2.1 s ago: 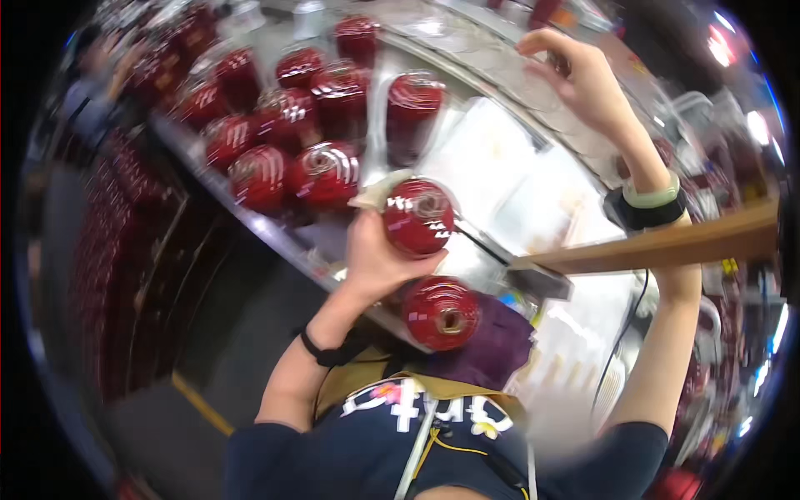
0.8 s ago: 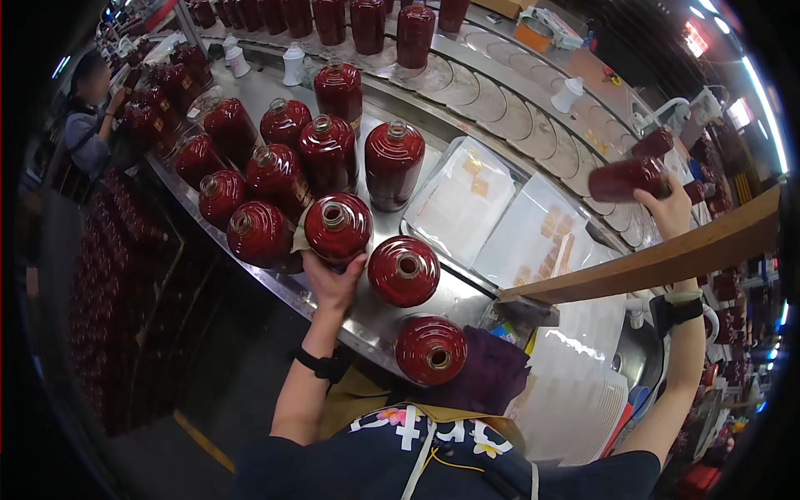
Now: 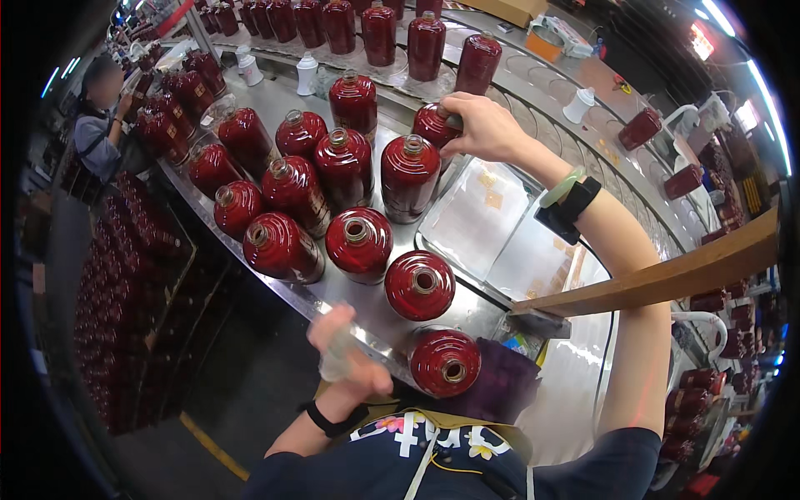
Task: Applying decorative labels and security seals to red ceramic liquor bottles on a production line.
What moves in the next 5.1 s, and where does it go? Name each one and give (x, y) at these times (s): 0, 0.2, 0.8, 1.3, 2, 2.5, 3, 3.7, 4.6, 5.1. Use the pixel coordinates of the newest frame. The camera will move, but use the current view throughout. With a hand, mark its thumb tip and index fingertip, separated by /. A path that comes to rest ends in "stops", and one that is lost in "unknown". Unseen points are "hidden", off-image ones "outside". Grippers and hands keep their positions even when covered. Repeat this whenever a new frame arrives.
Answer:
red ceramic bottle: (445, 362) (450, 365) (459, 333) (567, 451) hidden hidden hidden hidden hidden hidden
red ceramic bottle: hidden hidden hidden hidden hidden (538, 106) (538, 106) (601, 154) (568, 208) (559, 196)
red ceramic bottle: hidden hidden hidden hidden hidden (627, 165) (627, 165) (643, 187) (652, 328) (653, 385)
left hand: (401, 383)/(351, 313) (476, 387)/(463, 349) (477, 364)/(452, 311) (531, 494)/(595, 403) outside/(609, 478) (531, 296)/(535, 254) (527, 294)/(530, 262) (539, 280)/(539, 251) (503, 192)/(523, 196) (477, 198)/(504, 188)
right hand: (445, 152)/(444, 116) (455, 131)/(454, 102) (653, 315)/(652, 310) (586, 459)/(603, 440) (679, 196)/(685, 195) (608, 130)/(614, 113) (617, 151)/(631, 133) (624, 145)/(627, 132) (616, 185)/(614, 193) (624, 177)/(620, 194)

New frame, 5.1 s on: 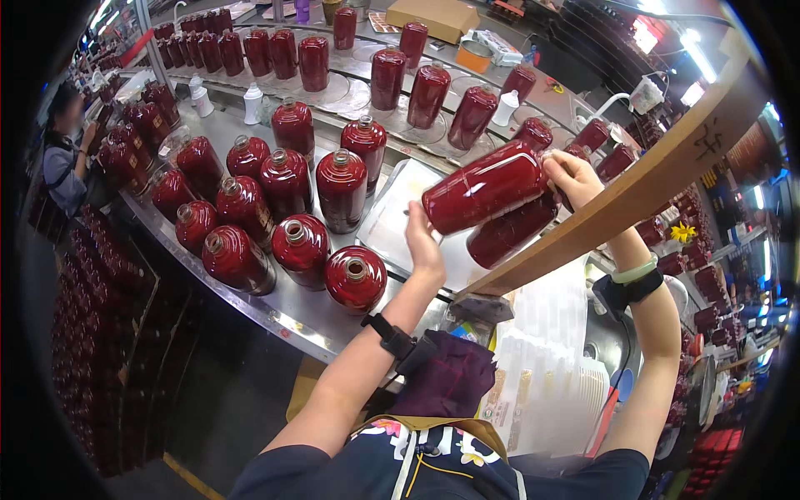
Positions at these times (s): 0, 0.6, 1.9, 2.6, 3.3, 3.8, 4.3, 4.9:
red ceramic bottle: (485, 187) (473, 170) (478, 139) (506, 131) (491, 133) (491, 133) (560, 167) (574, 211)
red ceramic bottle: (512, 230) (501, 229) (511, 176) (523, 162) (503, 164) (527, 182) (518, 185) (506, 193)
left hand: (410, 201)/(436, 191) (451, 223)/(469, 220) (478, 253)/(445, 212) (481, 262)/(459, 228) (482, 247)/(453, 208) (530, 216)/(504, 173) (517, 218)/(495, 179) (511, 227)/(480, 184)
right hand: (543, 159)/(543, 176) (538, 156)/(532, 172) (502, 125)/(504, 122) (525, 139)/(523, 110) (524, 160)/(516, 138) (577, 122)/(582, 113) (577, 153)/(584, 147) (621, 207)/(623, 201)

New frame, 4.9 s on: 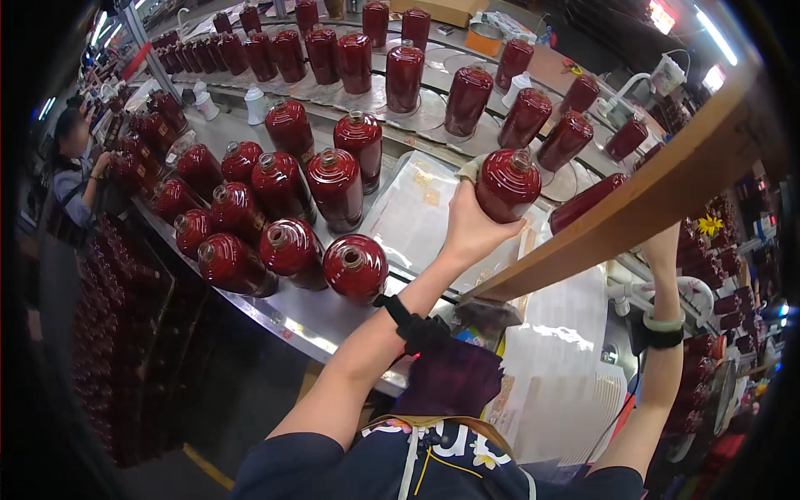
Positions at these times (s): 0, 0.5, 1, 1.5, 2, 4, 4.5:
red ceramic bottle: (588, 204) (551, 405) (475, 407) (471, 402) (483, 396) (461, 387) (382, 323)
red ceramic bottle: (508, 185) (458, 253) (366, 322) (350, 318) (352, 330) (317, 344) (344, 383)
left hand: (518, 222)/(484, 175) (479, 290)/(438, 233) (395, 346)/(356, 292) (384, 339)/(343, 299) (377, 370)/(325, 339) (351, 376)/(301, 329) (367, 433)/(367, 380)
right hand: (641, 199)/(642, 192) (613, 383)/(616, 387) (523, 405)/(531, 404) (490, 405)/(506, 404) (506, 397)/(524, 398) (460, 396)/(467, 356) (382, 353)/(416, 297)

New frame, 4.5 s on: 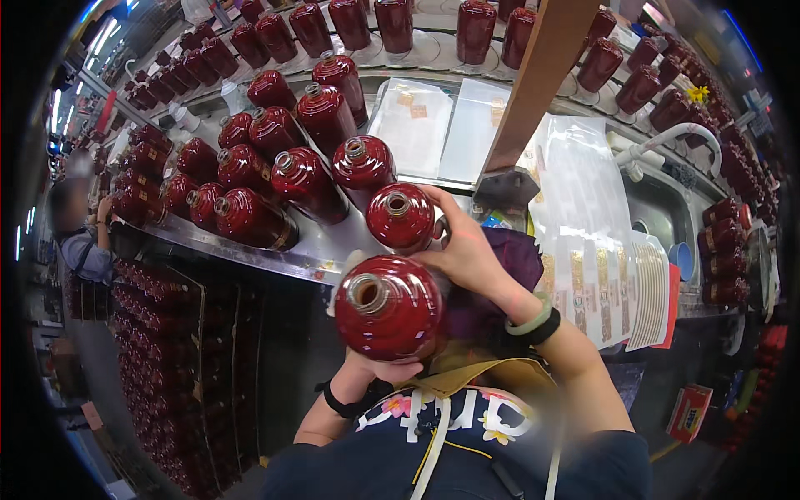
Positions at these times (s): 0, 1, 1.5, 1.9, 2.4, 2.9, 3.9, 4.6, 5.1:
red ceramic bottle: (386, 307) (607, 80) (549, 55) (560, 64) (592, 71) hidden hidden hidden hidden
red ceramic bottle: hidden (365, 3) (365, 3) (429, 2) (465, 14) outside outside (317, 229) (302, 226)
red ceramic bottle: hidden (461, 1) (461, 1) (461, 1) (461, 1) (533, 16) (672, 80) (525, 272) (509, 256)
left hand: (422, 354)/(405, 289) (308, 149)/(310, 100) (430, 8)/(388, 4) (454, 50)/(412, 37) (478, 64)/(448, 41) (515, 62)/(491, 31) (334, 56)/(335, 33) (362, 247)/(309, 221) (443, 289)/(443, 257)
right hand: (412, 255)/(428, 189) (642, 59)/(639, 53) (567, 33)/(573, 25) (573, 30)/(585, 27) (507, 49)/(543, 42) (521, 57)/(546, 51) (650, 165)/(625, 145) (516, 285)/(509, 273) (489, 268)/(519, 255)

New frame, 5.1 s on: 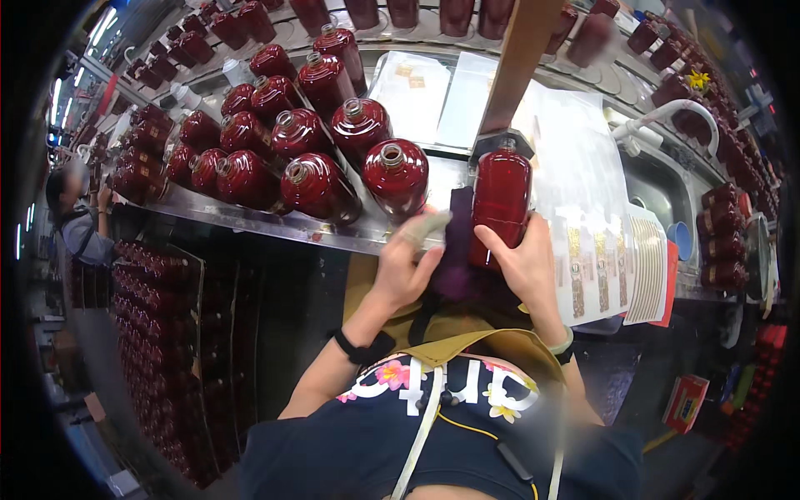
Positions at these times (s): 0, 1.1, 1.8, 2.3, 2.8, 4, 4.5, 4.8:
red ceramic bottle: (501, 206) (515, 195) (510, 197) (502, 196) (499, 204) (503, 210) stops
left hand: (439, 247)/(440, 215) (470, 140)/(484, 131) (474, 113)/(474, 106) (509, 123)/(518, 111) (472, 106)/(454, 97) (458, 150)/(462, 146) (452, 146)/(459, 141) (453, 145)/(466, 129)
right hand: (485, 229)/(516, 219) (482, 244)/(520, 219) (483, 253)/(517, 221) (493, 251)/(518, 224) (498, 250)/(519, 230) (554, 209)/(556, 192) (515, 258)/(531, 226) (499, 271)/(532, 220)

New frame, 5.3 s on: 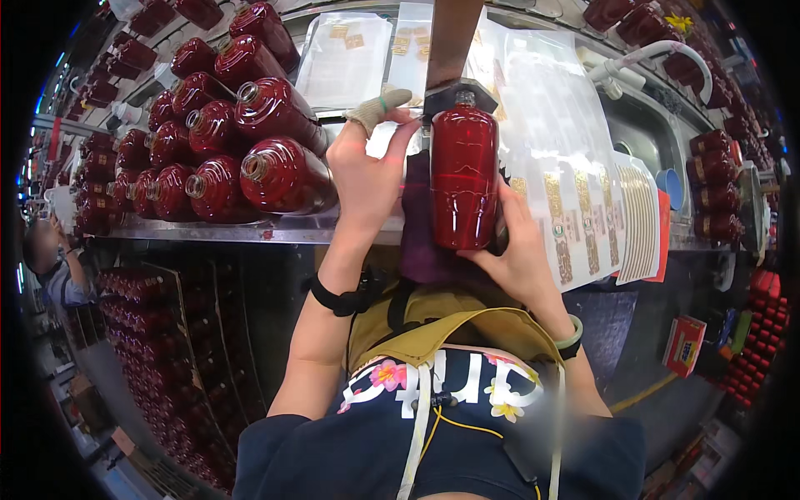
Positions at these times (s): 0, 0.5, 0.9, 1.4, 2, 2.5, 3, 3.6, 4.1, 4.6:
gold character decal label: (411, 120) (468, 152) (472, 159) (471, 164) stops
left hand: (409, 124)/(401, 96) (468, 198)/(456, 125) (476, 175)/(441, 129) (473, 179)/(439, 131) (456, 154)/(431, 123) (457, 154)/(433, 121) (458, 154)/(431, 122) (460, 155)/(431, 119) (472, 160)/(433, 118) (477, 160)/(438, 120)
right hand: (468, 246)/(500, 177) (502, 171)/(508, 141) (470, 128)/(480, 119) (469, 131)/(482, 122) (483, 155)/(492, 130) (478, 161)/(495, 129) (474, 165)/(493, 130) (479, 149)/(491, 129) (482, 138)/(495, 125) (492, 96)/(473, 76)

